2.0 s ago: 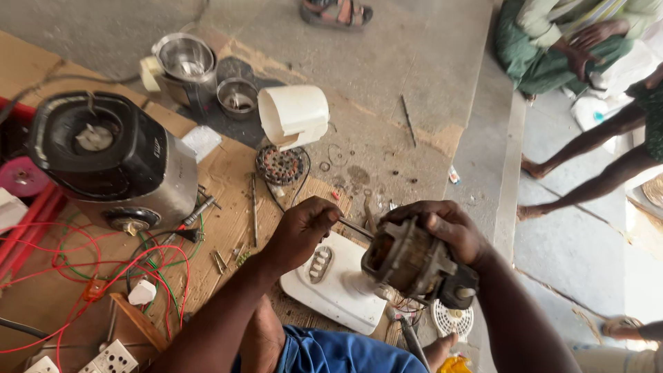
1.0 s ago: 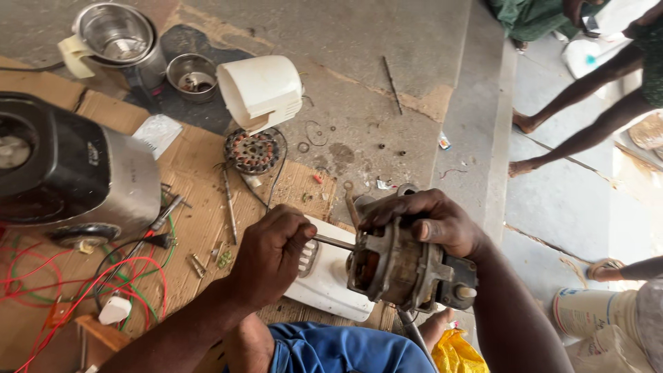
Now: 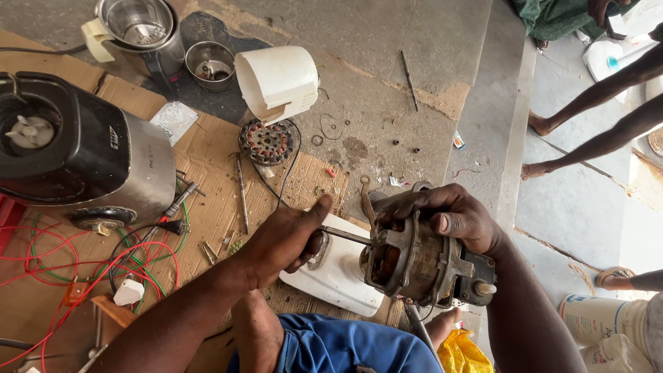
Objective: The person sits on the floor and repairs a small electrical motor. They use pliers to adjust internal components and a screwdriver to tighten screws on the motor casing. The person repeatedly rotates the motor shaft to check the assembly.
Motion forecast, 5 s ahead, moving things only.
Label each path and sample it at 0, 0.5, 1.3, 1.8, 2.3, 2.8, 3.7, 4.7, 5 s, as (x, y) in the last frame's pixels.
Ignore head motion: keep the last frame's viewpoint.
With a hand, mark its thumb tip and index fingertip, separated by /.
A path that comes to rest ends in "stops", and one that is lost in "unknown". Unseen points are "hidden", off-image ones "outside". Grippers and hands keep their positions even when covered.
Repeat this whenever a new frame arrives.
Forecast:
metal fan motor on white stand: (425, 259) (425, 266) (434, 239) (424, 239) (400, 235) (400, 235) (405, 247) (409, 252) (408, 236)
long metal screw: hidden hidden (209, 237) (274, 287) (382, 370) hidden hidden (451, 217) (455, 222)
left hand: (325, 202)/(310, 248) (330, 248)/(333, 233) (206, 242)/(198, 245) (197, 241)/(189, 235) outside/(365, 339) outside/(362, 353) (416, 351)/(462, 242) (419, 288)/(438, 234) (415, 292)/(434, 233)
right hand: (438, 226)/(400, 217) (439, 234)/(401, 221) (463, 231)/(426, 205) (517, 169)/(456, 166) outside outside (534, 367)/(527, 346) (457, 230)/(445, 252) (460, 214)/(444, 232)

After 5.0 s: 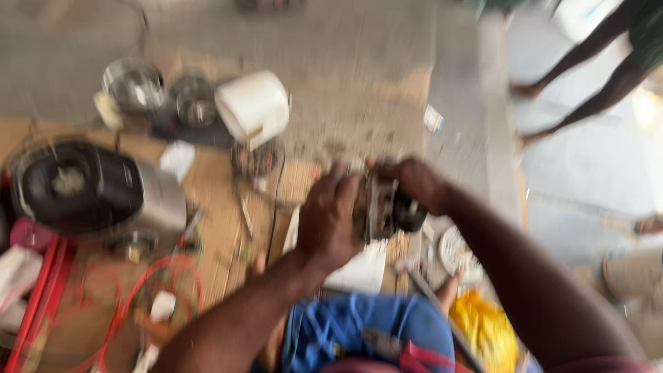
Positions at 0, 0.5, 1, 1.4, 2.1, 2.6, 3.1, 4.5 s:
left hand: (358, 231)/(353, 177) (360, 235)/(358, 175) (373, 238)/(363, 171) (370, 241)/(360, 170) (362, 256)/(366, 171) (379, 272)/(397, 185) (379, 258)/(390, 173) (377, 258)/(380, 166)
right hand: (374, 161)/(379, 184) (377, 212)/(375, 186) (372, 248)/(379, 200) (374, 255)/(376, 190) (450, 190)/(444, 163) (422, 250)/(409, 241) (411, 247)/(401, 237) (418, 248)/(425, 199)

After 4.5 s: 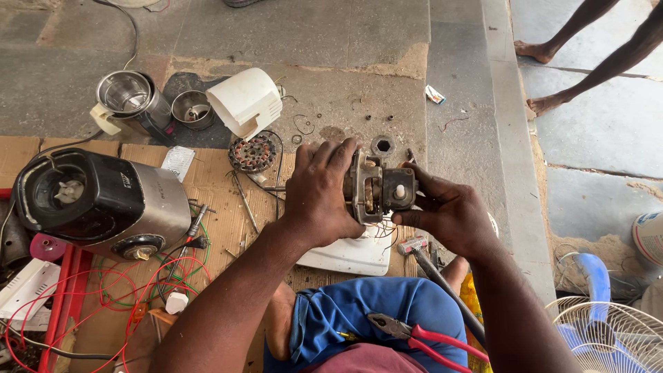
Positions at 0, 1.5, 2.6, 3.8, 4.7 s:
metal fan motor on white stand: (367, 186) (345, 217) (333, 199) stops
left hand: (359, 231)/(350, 137) (320, 250)/(350, 161) (351, 235)/(309, 163) (352, 232)/(323, 194) (350, 228)/(322, 192)
right hand: (400, 217)/(405, 166) (335, 271)/(373, 234) (364, 232)/(366, 211) (348, 219)/(357, 207) (346, 218)/(352, 203)

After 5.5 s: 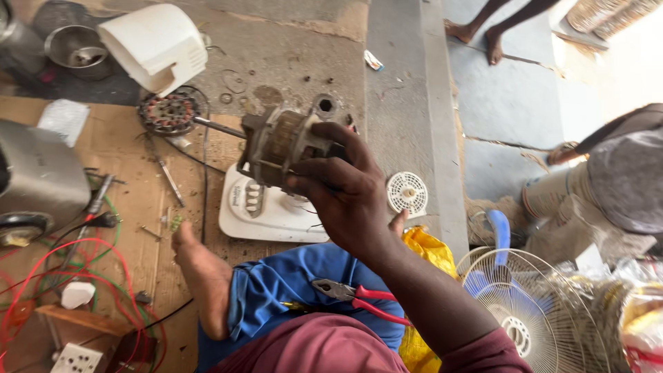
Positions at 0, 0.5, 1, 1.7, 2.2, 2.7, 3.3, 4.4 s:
metal fan motor on white stand: (288, 148) (287, 147) (295, 143) (327, 160) (355, 155) (349, 131) (265, 135) (341, 139)
yellow-handled screwdriver: (293, 307) (293, 307) (293, 307) hidden hidden hidden hidden (430, 220)
left hand: (193, 222)/(184, 226) (186, 224)/(189, 227) (207, 218)/(195, 209) (266, 266)/(253, 242) (335, 186)/(335, 154) (319, 169)/(316, 152) (248, 155)/(237, 148) (327, 160)/(315, 154)
right hand: (292, 184)/(301, 168) (291, 183)/(297, 166) (285, 182)/(294, 161) (309, 312)/(314, 309) (309, 311)/(309, 302) (306, 315)/(303, 304) (305, 297)/(300, 293) (423, 230)/(420, 204)

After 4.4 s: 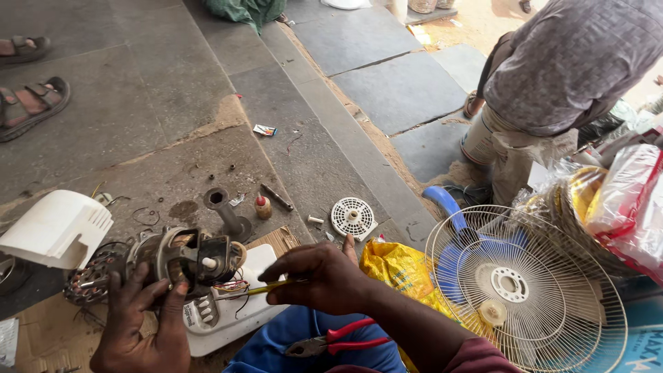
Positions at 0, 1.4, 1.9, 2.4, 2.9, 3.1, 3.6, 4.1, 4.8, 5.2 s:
yellow-handled screwdriver: (271, 286) (231, 267) (230, 265) (232, 268) (230, 266) (225, 272) (223, 266) (217, 272) (219, 266) (211, 273)
left hand: (181, 282)/(167, 284) (187, 281)/(170, 277) (186, 282)/(157, 277) (188, 278)/(121, 268) (191, 285)/(146, 273) (189, 283)/(147, 267) (185, 278)/(166, 268) (187, 280)/(167, 271) (186, 282)/(166, 274) (180, 282)/(133, 273)
right hand: (276, 294)/(266, 275) (231, 266)/(256, 281) (228, 264)/(246, 272) (224, 264)/(247, 277) (232, 274)/(233, 268) (220, 275)/(226, 268) (217, 268)/(228, 274) (216, 277)/(228, 278) (215, 262)/(232, 273) (212, 277)/(213, 271)

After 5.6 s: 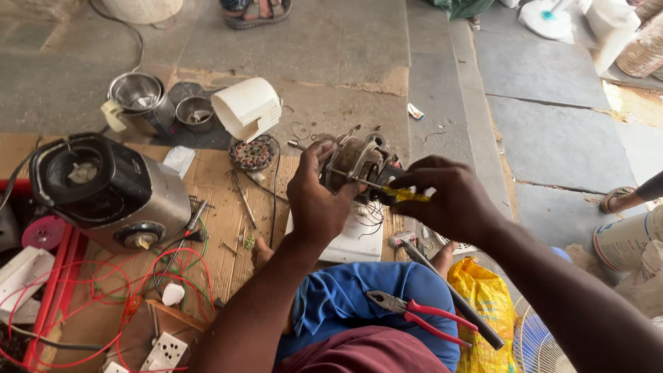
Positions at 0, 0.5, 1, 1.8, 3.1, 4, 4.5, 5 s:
metal fan motor on white stand: (354, 168) (355, 167) (355, 175) (355, 175) (355, 175) (389, 264) (371, 266) (366, 271)
yellow-handled screwdriver: (396, 193) (388, 191) (396, 282) (391, 304) (383, 283) (416, 277) hidden hidden
long metal screw: (229, 249) (229, 249) (225, 249) (221, 250) (344, 287) (403, 270) (385, 292) (381, 294)
left hand: (362, 181)/(329, 145) (360, 178)/(331, 144) (216, 206)/(205, 202) (230, 255)/(225, 259) (335, 281)/(328, 278) (416, 252)/(399, 213) (401, 261)/(372, 207) (394, 264)/(362, 211)
right hand: (392, 206)/(393, 189) (390, 183)/(393, 197) (402, 301)/(393, 289) (385, 315)/(385, 313) (360, 294)/(350, 295) (430, 290)/(424, 279) (409, 300)/(407, 294) (402, 300)/(400, 293)

